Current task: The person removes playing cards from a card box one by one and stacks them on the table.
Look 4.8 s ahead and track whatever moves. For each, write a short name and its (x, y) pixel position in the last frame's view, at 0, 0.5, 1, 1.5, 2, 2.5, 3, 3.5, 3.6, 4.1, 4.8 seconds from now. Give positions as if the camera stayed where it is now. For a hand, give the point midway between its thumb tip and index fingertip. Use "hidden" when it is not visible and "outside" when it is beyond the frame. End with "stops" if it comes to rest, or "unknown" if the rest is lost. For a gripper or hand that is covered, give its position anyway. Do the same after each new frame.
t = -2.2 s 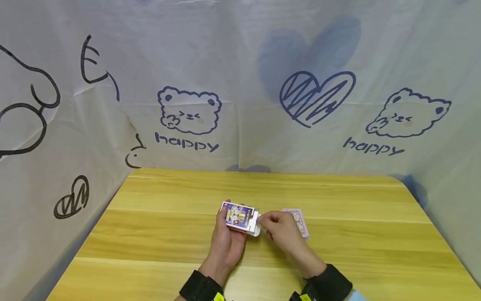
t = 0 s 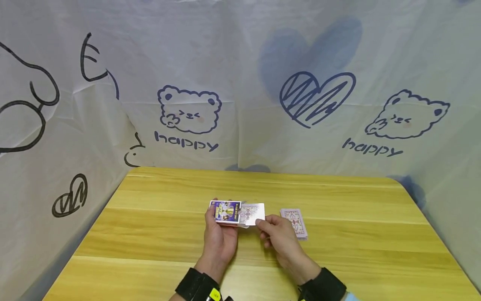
purple playing card box: (226, 212) (225, 212) (229, 213) (231, 214) (233, 215) (233, 215) (233, 215) (233, 215) (233, 215) (234, 215) (238, 216)
pink-backed playing card: (252, 214) (267, 201) (287, 197) (296, 207) (298, 216) (296, 218) (297, 219) stops
right hand: (255, 219) (272, 205) (294, 195) (300, 196) (298, 200) (294, 204) (294, 207) (294, 208) (294, 208) (294, 208) (281, 203)

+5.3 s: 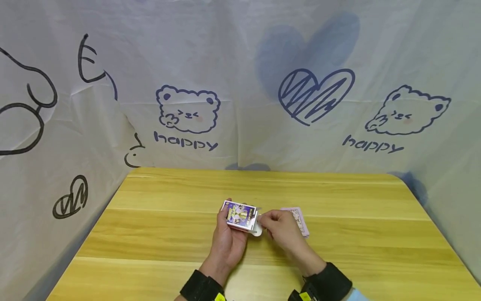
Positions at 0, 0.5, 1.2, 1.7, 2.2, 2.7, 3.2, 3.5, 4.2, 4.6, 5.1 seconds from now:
pink-backed playing card: hidden hidden (256, 219) (254, 215) (263, 207) (292, 203) (296, 219) stops
right hand: (256, 216) (254, 220) (260, 217) (256, 219) (273, 202) (296, 193) (295, 202) (293, 203) (292, 205) (294, 202) (278, 203)

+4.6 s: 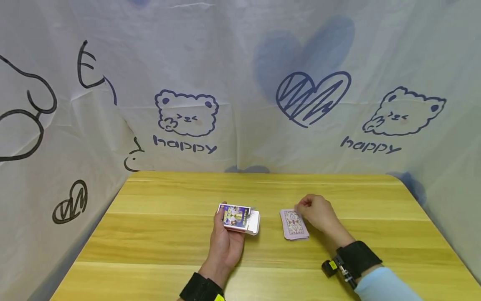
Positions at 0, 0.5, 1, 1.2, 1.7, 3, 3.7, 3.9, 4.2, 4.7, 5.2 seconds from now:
pink-backed playing card: hidden hidden hidden hidden (258, 233) (254, 237) (255, 238) (256, 238) (257, 227) (259, 217) (291, 200)
right hand: (293, 203) (277, 205) (261, 215) (260, 216) (260, 221) (259, 227) (258, 230) (259, 228) (259, 222) (266, 214) (299, 192)

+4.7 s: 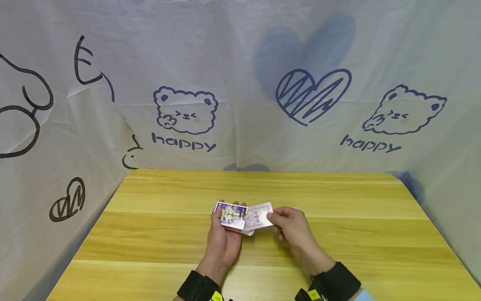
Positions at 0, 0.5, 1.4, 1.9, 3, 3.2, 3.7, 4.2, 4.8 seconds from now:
pink-backed playing card: (259, 216) (292, 198) (296, 219) (295, 221) stops
right hand: (265, 213) (298, 191) (293, 203) (291, 203) (286, 197) (274, 202) (256, 220) (252, 222) (251, 224)

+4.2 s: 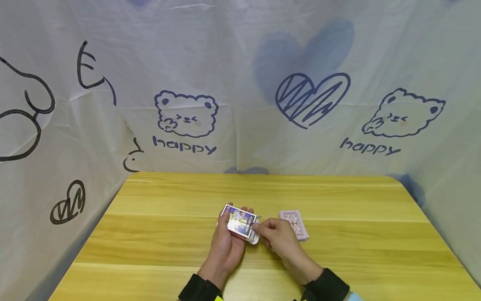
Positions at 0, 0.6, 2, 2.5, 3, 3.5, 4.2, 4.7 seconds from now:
pink-backed playing card: hidden hidden (256, 227) (258, 227) (291, 198) (291, 208) (296, 222) (296, 223)
right hand: (253, 225) (252, 226) (257, 223) (265, 220) (298, 197) (300, 199) (292, 204) (292, 207)

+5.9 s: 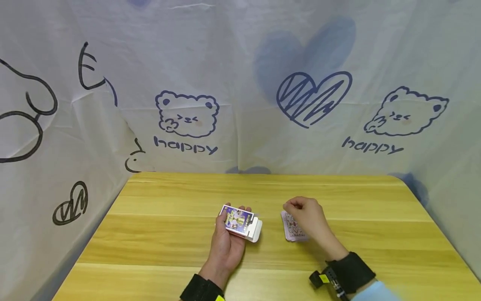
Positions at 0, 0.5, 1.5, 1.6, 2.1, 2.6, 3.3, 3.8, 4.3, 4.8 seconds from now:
purple playing card box: (238, 221) (239, 221) (243, 222) (242, 222) (234, 219) (231, 217) (226, 216) (229, 217) stops
pink-backed playing card: hidden hidden hidden hidden (257, 225) (253, 223) (272, 201) (290, 196) (296, 214) (297, 223)
left hand: (226, 203) (228, 203) (231, 203) (231, 203) (223, 202) (218, 202) (213, 201) (217, 201) stops
right hand: (281, 203) (259, 215) (254, 226) (254, 226) (259, 223) (255, 227) (278, 205) (297, 195) (300, 200) (294, 204)

